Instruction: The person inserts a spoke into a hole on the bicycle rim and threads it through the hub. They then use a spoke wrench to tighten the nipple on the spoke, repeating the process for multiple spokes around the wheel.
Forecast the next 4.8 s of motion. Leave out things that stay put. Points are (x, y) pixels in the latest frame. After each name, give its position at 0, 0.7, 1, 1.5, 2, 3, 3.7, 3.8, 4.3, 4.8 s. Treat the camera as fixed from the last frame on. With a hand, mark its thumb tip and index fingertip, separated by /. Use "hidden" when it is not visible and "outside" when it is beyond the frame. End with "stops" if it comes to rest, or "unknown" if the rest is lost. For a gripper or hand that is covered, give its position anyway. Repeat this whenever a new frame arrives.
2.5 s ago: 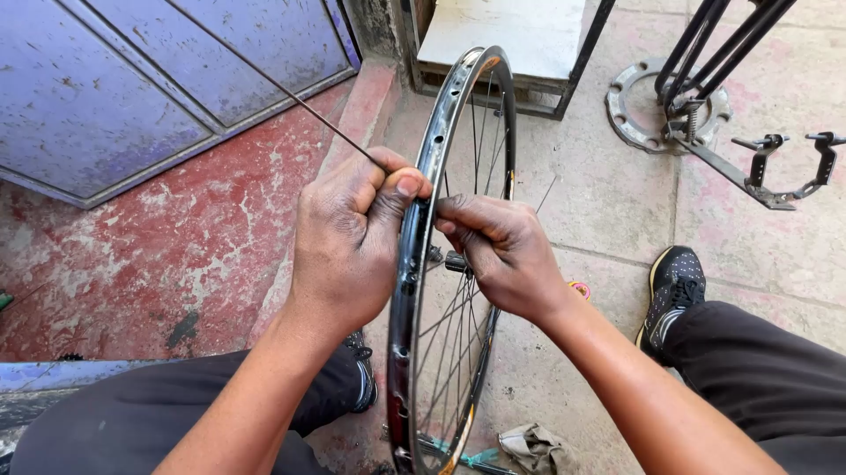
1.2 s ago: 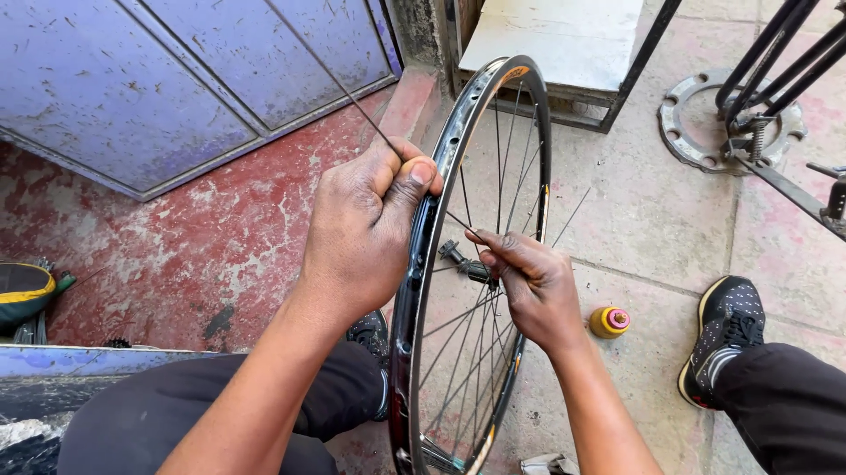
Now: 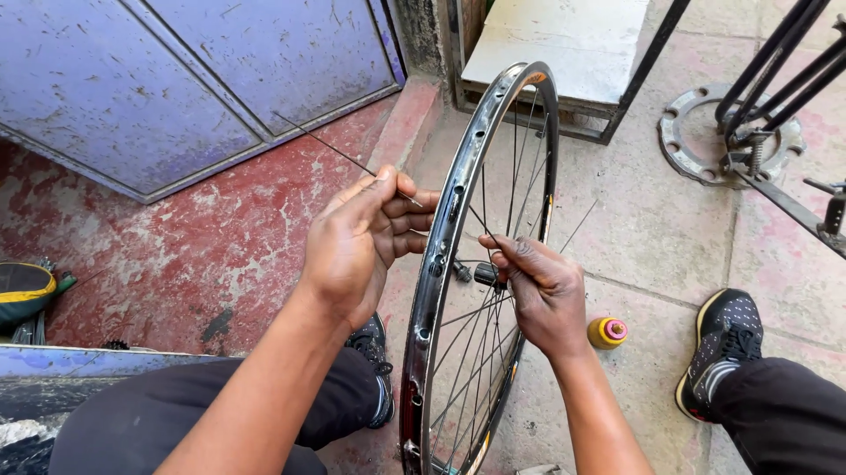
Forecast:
black bicycle wheel: (481, 273) (475, 279) (469, 276) (467, 274) (468, 276) (461, 289) (456, 283) (456, 282) (463, 282) (462, 280)
left hand: (385, 171)/(411, 192) (425, 203)/(445, 226) (444, 255)/(453, 213) (435, 275)/(461, 224) (439, 292)/(471, 237) (443, 230)/(443, 211) (428, 228)/(433, 224) (431, 230)/(432, 224) (429, 237)/(448, 219) (434, 232)/(432, 227)
right hand: (494, 253)/(478, 242) (490, 262)/(475, 247) (492, 271)/(465, 256) (487, 268)/(462, 255) (495, 272)/(470, 260) (484, 269)/(459, 247) (472, 268)/(454, 265) (479, 273)/(453, 261) (482, 267)/(461, 265) (477, 263)/(454, 249)

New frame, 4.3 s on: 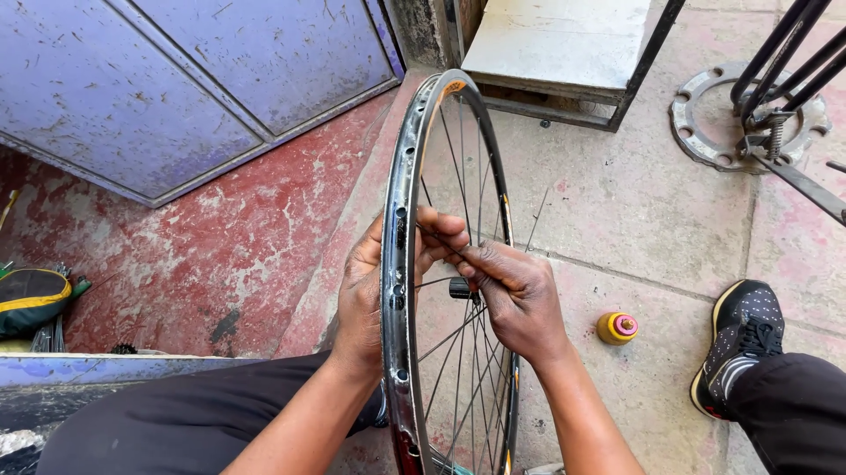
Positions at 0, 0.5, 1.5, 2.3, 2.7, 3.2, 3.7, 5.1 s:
black bicycle wheel: (455, 284) (454, 281) (464, 280) (455, 282) (462, 287) (466, 288) (459, 277) (480, 249)
left hand: (414, 239)/(436, 218) (420, 233)/(419, 228) (433, 224)/(444, 219) (456, 235)/(451, 227) (454, 240)/(448, 231) (461, 240)/(457, 234) (432, 226)/(438, 201) (432, 179)/(436, 179)
right hand: (476, 267)/(455, 264) (471, 262)/(447, 249) (478, 257)/(460, 255) (530, 232)/(521, 233) (490, 263)/(482, 251) (498, 277)/(499, 285) (480, 275)/(488, 297) (475, 261)/(482, 291)

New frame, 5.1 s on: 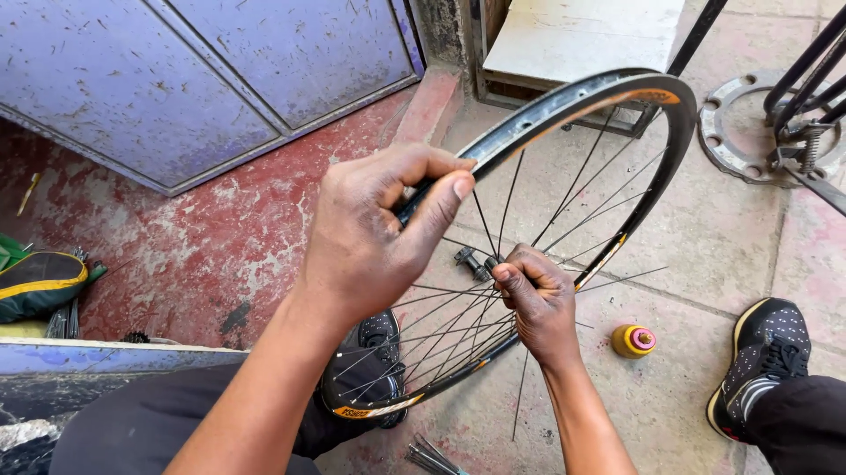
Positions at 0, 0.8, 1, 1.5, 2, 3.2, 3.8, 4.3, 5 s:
black bicycle wheel: (505, 253) (501, 252) (496, 253) (500, 249) (509, 248) (498, 316) (542, 323) (557, 299) (551, 294)
round metal spoke wrench: hidden hidden hidden hidden hidden hidden (678, 300) (714, 273) (704, 276)
left hand: (465, 179)/(467, 180) (463, 231)/(457, 171) (479, 263)/(470, 139) (463, 237)/(467, 154) (480, 239)/(478, 155) (469, 290)/(397, 267) (535, 259)/(554, 249) (569, 229)/(584, 220) (577, 221)/(583, 211)
right hand: (496, 265)/(501, 295) (498, 265)/(501, 293) (499, 260)/(500, 283) (494, 255)/(498, 279) (495, 281)/(497, 275) (552, 251)/(534, 224) (588, 286)/(565, 231) (628, 262)/(616, 193) (627, 255)/(614, 190)

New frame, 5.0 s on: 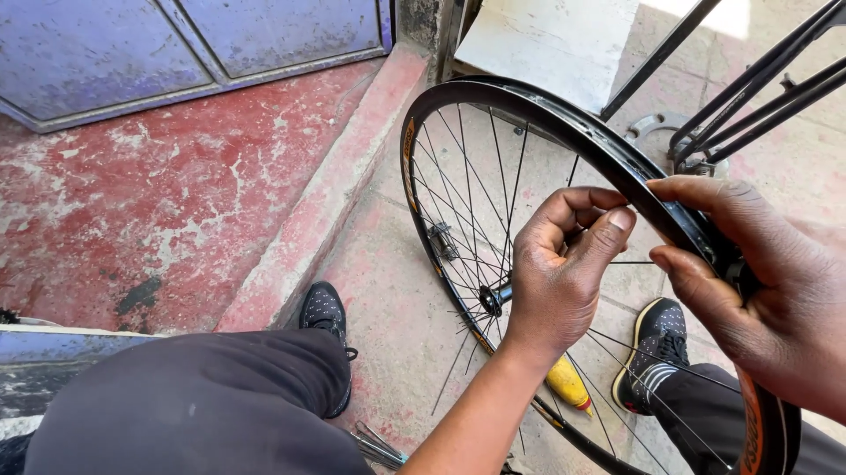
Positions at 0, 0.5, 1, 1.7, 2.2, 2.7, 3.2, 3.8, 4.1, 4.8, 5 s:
black bicycle wheel: (582, 284) (572, 286) (565, 287) (570, 289) (567, 289) (570, 292) (568, 281) (560, 262) (568, 266) (560, 283) (542, 273)
round metal spoke wrench: (739, 274) (736, 275) (745, 272) (752, 282) (753, 281) (749, 282) (761, 269) hidden hidden (840, 92) (706, 201)
left hand: (622, 215)/(619, 207) (607, 209)/(614, 216) (596, 219)/(617, 222) (620, 233)/(612, 230) (610, 233)/(612, 238) (614, 234)/(611, 232) (604, 230)/(619, 235) (610, 216)/(620, 209) (616, 196)/(669, 114) (579, 211)/(625, 170) (547, 207)/(565, 166)
right hand: (664, 251)/(659, 191) (649, 262)/(639, 197) (663, 267)/(644, 210) (667, 273)/(655, 217) (669, 277)/(655, 218) (666, 280)/(651, 221) (672, 293)/(694, 198) (715, 195)/(705, 195) (719, 198)/(707, 178) (781, 151)/(819, 42) (658, 215)/(702, 150)

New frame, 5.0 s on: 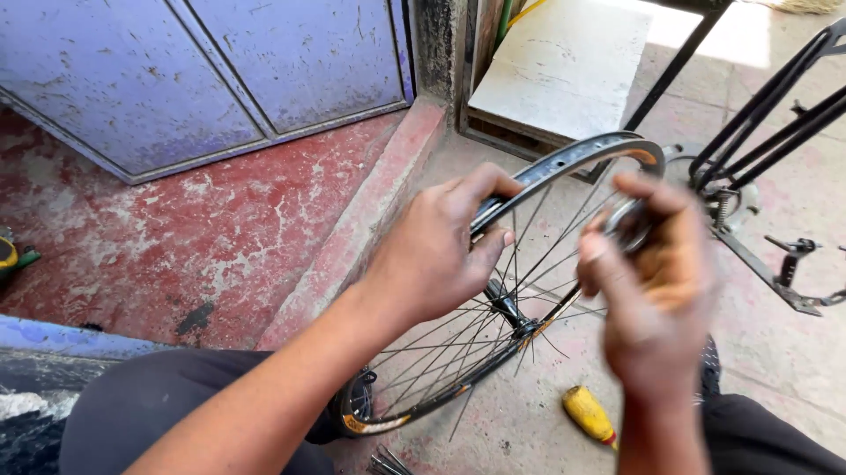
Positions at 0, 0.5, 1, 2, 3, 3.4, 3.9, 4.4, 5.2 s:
black bicycle wheel: (502, 288) (479, 277) stops
round metal spoke wrench: (627, 226) (546, 262) (567, 258) (552, 276) (550, 278) (513, 282) (514, 271) (508, 263) (505, 267)
left hand: (505, 234)/(515, 201) (474, 215)/(482, 172) (480, 215)/(481, 169) (480, 215)/(483, 172) (481, 214)/(485, 170) (465, 211)/(480, 173) (460, 215)/(477, 175) (460, 222)/(478, 179) (464, 230)/(487, 185)
right hand: (591, 238)/(620, 185) (503, 272)/(543, 224) (582, 270)/(531, 249) (537, 308)/(533, 236) (533, 310)/(530, 237) (524, 282)/(499, 232) (516, 275)/(504, 268) (504, 260)/(522, 247) (517, 242)/(500, 259)

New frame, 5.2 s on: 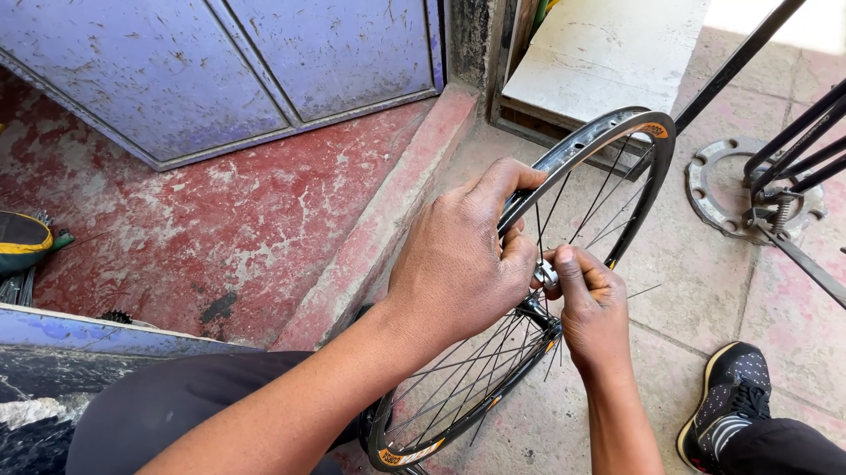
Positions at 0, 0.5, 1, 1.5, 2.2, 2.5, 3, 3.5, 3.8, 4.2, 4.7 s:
round metal spoke wrench: (546, 274) (543, 223) (544, 216) (547, 213) (554, 213) (548, 214) (548, 214) (552, 216) (550, 215) (543, 207) (547, 220)
left hand: (509, 238)/(538, 188) (516, 240)/(540, 187) (511, 242)/(538, 187) (517, 242)/(540, 188) (523, 233)/(541, 189) (522, 236)/(542, 185) (531, 236)/(542, 188) (517, 244)/(544, 190) (515, 243)/(544, 187) (511, 233)/(540, 186) (522, 242)/(548, 188)
right hand: (561, 248)/(540, 265) (557, 236)/(528, 218) (565, 214)/(539, 210) (552, 219)/(534, 205) (536, 217)/(534, 239) (546, 229)/(537, 208) (540, 233)/(560, 221) (533, 225)/(563, 203) (526, 237)/(558, 205) (527, 229)/(538, 220) (529, 225)/(549, 195)

